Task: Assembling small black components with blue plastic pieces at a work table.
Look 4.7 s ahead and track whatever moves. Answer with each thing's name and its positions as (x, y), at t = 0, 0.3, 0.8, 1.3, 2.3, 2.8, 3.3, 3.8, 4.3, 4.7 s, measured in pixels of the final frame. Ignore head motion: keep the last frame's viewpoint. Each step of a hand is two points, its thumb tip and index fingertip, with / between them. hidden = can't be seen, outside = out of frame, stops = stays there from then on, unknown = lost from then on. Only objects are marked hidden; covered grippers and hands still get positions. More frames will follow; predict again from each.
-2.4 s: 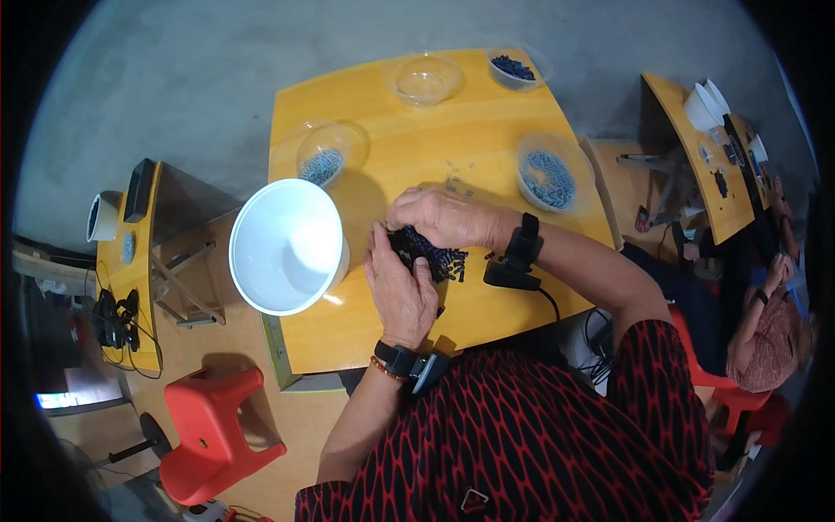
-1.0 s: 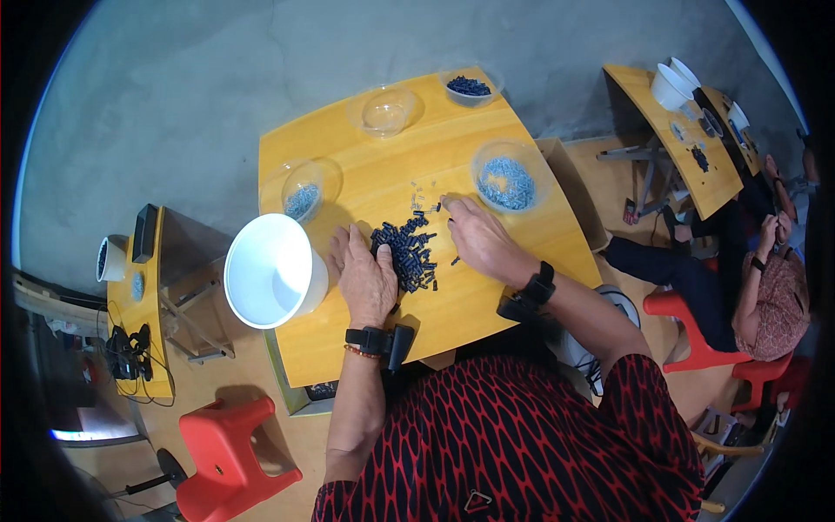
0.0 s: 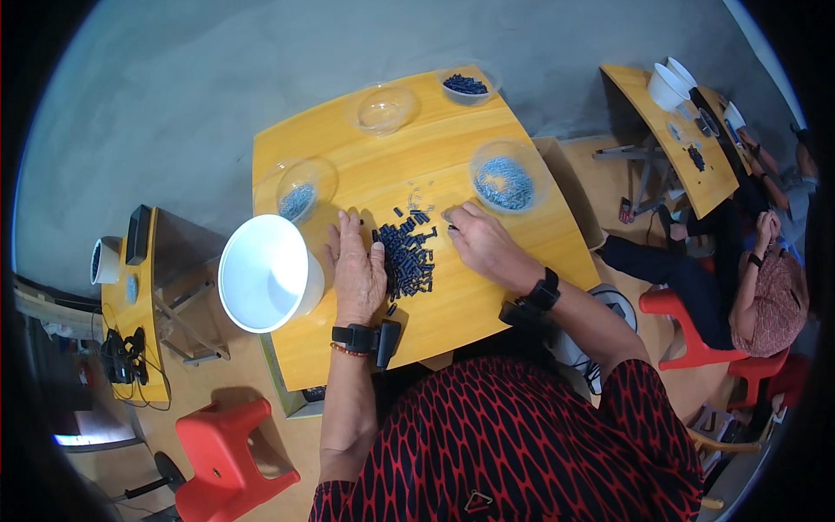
small thin metal pick tool: (453, 227) (452, 231) (430, 290) hidden hidden (422, 242) (387, 280) hidden hidden hidden
small black cylindrical component: (391, 309) (391, 309) (404, 287) (382, 296) (385, 289) stops
left hand: (375, 247)/(352, 215) (375, 250)/(360, 222) (400, 293)/(392, 282) (382, 298)/(377, 297) (383, 297)/(376, 287) (378, 295)/(374, 289) stops
right hand: (455, 231)/(451, 218) (452, 235)/(448, 224) (433, 293)/(425, 281) (428, 260)/(427, 253) (440, 206)/(443, 204) (417, 246)/(415, 242) (384, 283)/(388, 277) (383, 294)/(385, 284) (383, 290)/(390, 286) (371, 242)/(375, 239)

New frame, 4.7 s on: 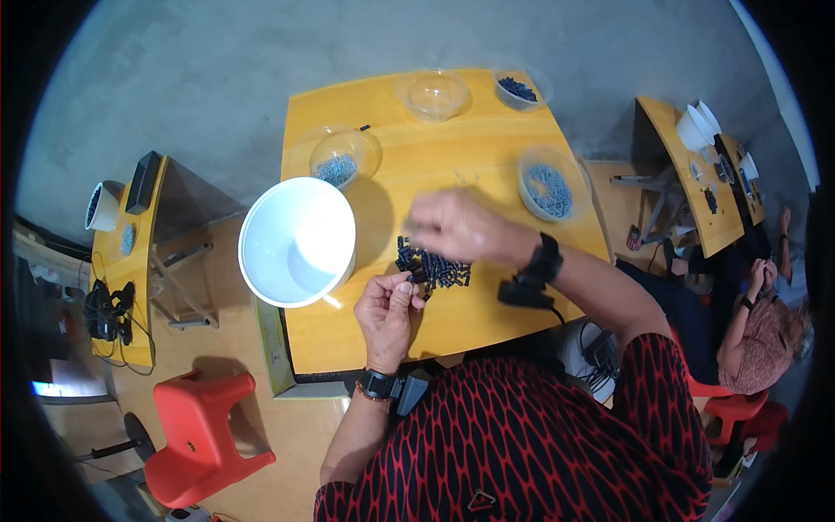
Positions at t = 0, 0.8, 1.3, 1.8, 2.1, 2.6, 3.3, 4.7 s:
small thin metal pick tool: hidden hidden hidden (475, 231) (471, 229) (502, 235) (471, 278) hidden
small black cylindrical component: (412, 278) (417, 286) (409, 285) (407, 281) (408, 281) (412, 284) (440, 294) (444, 294)
left hand: (408, 284)/(408, 280) (415, 290)/(415, 285) (407, 286)/(407, 282) (405, 284)/(403, 278) (406, 284)/(405, 278) (409, 287)/(407, 281) (431, 297)/(435, 294) (437, 298)/(441, 294)
right hand: (416, 229)/(419, 226) (400, 146)/(400, 143) (441, 275)/(434, 271) (482, 226)/(480, 222) (482, 226)/(486, 226) (491, 238)/(489, 240) (453, 285)/(451, 281) (457, 300)/(447, 277)

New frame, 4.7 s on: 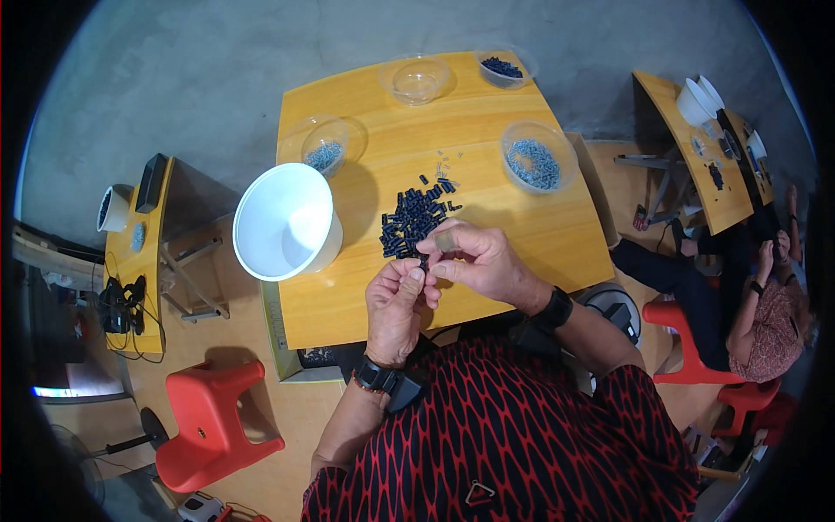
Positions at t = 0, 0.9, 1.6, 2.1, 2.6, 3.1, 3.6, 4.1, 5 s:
small thin metal pick tool: hidden hidden (475, 202) (472, 205) (468, 212) (466, 186) (464, 185) (469, 196) (466, 247)
small black cylindrical component: (411, 273) (411, 273) (411, 273) (411, 273) (411, 273) (407, 270) (402, 269) (389, 269) (396, 276)
left hand: (417, 269)/(422, 266) (430, 281)/(433, 285) (264, 332)/(266, 336) (279, 342)/(275, 341) (345, 305)/(340, 300) (403, 277)/(396, 272) (398, 277)/(391, 276) (387, 273)/(385, 268) (400, 282)/(391, 271)
right hand: (435, 269)/(424, 248) (440, 296)/(441, 279) (471, 204)/(475, 202) (474, 209)/(477, 206) (476, 216)/(476, 212) (471, 190)/(471, 185) (464, 188)/(468, 187) (460, 197)/(466, 198) (456, 251)/(449, 249)

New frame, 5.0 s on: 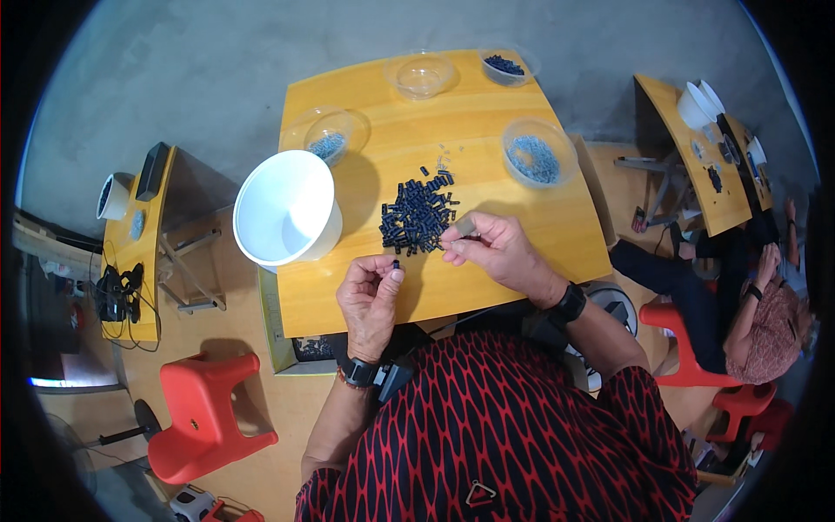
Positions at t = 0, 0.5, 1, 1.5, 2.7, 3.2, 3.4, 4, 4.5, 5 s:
small thin metal pick tool: (466, 238) (446, 252) (441, 255) (432, 261) (460, 201) (469, 224) (454, 253) (447, 252) stops
small black cylindrical component: (395, 265) (411, 267) (417, 267) (420, 270) (410, 266) (411, 264) (416, 266) stops
left hand: (399, 271)/(390, 260) (410, 272)/(408, 265) (415, 272)/(410, 269) (419, 274)/(412, 274) (410, 270)/(410, 266) (409, 268)/(411, 265) (415, 269)/(415, 267) stops
right hand: (456, 242)/(449, 240) (429, 260)/(425, 258) (428, 263)/(435, 261) (433, 267)/(438, 261) (465, 201)/(468, 202) (463, 228)/(460, 226) (444, 260)/(434, 255) (430, 257)/(422, 256) (428, 257)/(425, 258) (428, 260)/(437, 263)

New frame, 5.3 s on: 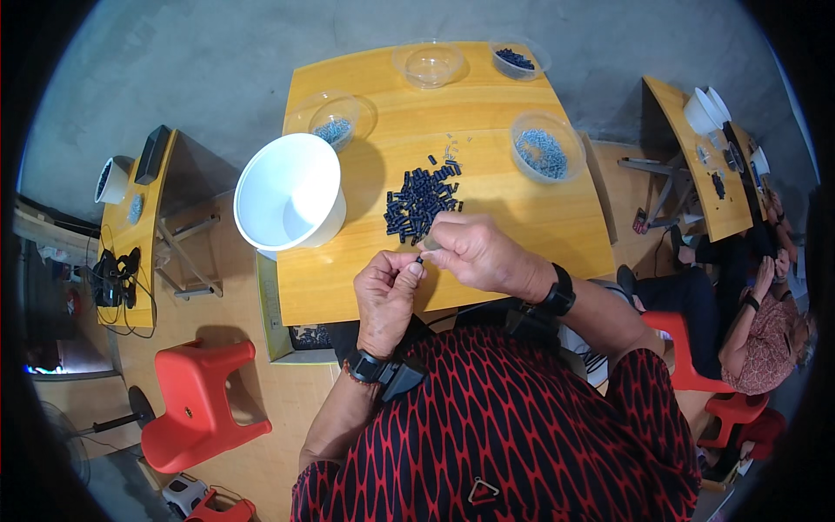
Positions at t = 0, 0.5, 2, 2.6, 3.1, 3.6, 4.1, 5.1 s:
small thin metal pick tool: (431, 252) (436, 256) hidden hidden (467, 235) (458, 239) (477, 171) (473, 213)
small black cylindrical component: (419, 260) (422, 261) (397, 268) hidden hidden hidden hidden hidden
small black cylindrical component: hidden hidden hidden hidden (411, 247) (407, 253) (395, 250) (389, 247)
left hand: (418, 265)/(417, 262) (418, 264)/(419, 263) (392, 274)/(394, 278) (282, 324)/(276, 326) (357, 279)/(356, 267) (399, 257)/(405, 249) (389, 254)/(390, 250) (388, 252)/(385, 247)
right hand: (431, 253)/(443, 251) (434, 261)/(436, 260) (433, 280)/(442, 269) (412, 258)/(414, 258) (461, 239)/(461, 237) (466, 242)/(464, 240) (478, 176)/(476, 169) (461, 216)/(455, 212)

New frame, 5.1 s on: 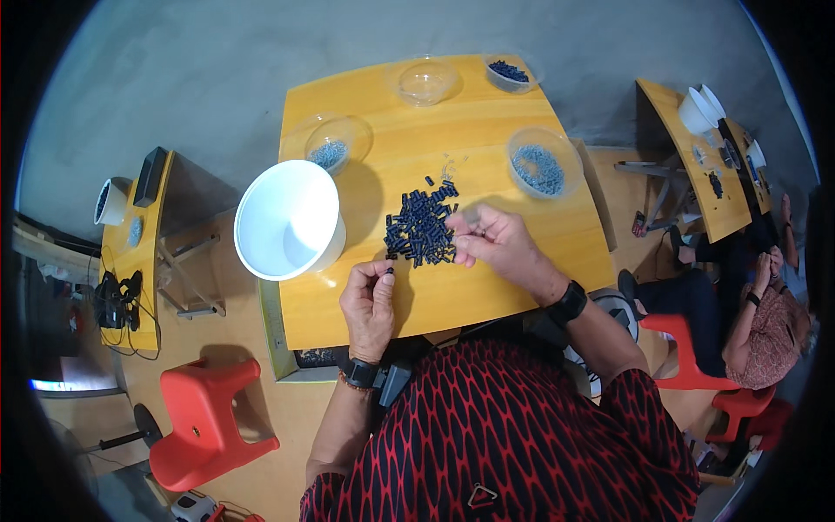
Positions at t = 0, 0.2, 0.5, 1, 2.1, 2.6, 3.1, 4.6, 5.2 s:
small thin metal pick tool: (472, 234) (458, 252) (441, 267) (446, 273) hidden (467, 258) (452, 270) hidden (437, 299)
small black cylindrical component: (390, 270) (401, 278) (408, 286) (415, 287) (397, 288) (400, 287) (419, 287) (423, 286) (425, 294)
left hand: (390, 275)/(387, 269) (399, 281)/(394, 275) (406, 288)/(397, 284) (414, 290)/(406, 289) (398, 289)/(394, 284) (401, 288)/(399, 284) (416, 290)/(415, 285) (415, 290)/(421, 293) (415, 298)/(423, 302)
right hand: (460, 237)/(455, 233) (440, 260)/(435, 256) (418, 276)/(416, 273) (429, 286)/(425, 285) (463, 262)/(463, 260) (461, 264)/(459, 257) (442, 275)/(433, 272) (435, 296)/(421, 278) (431, 310)/(432, 295)

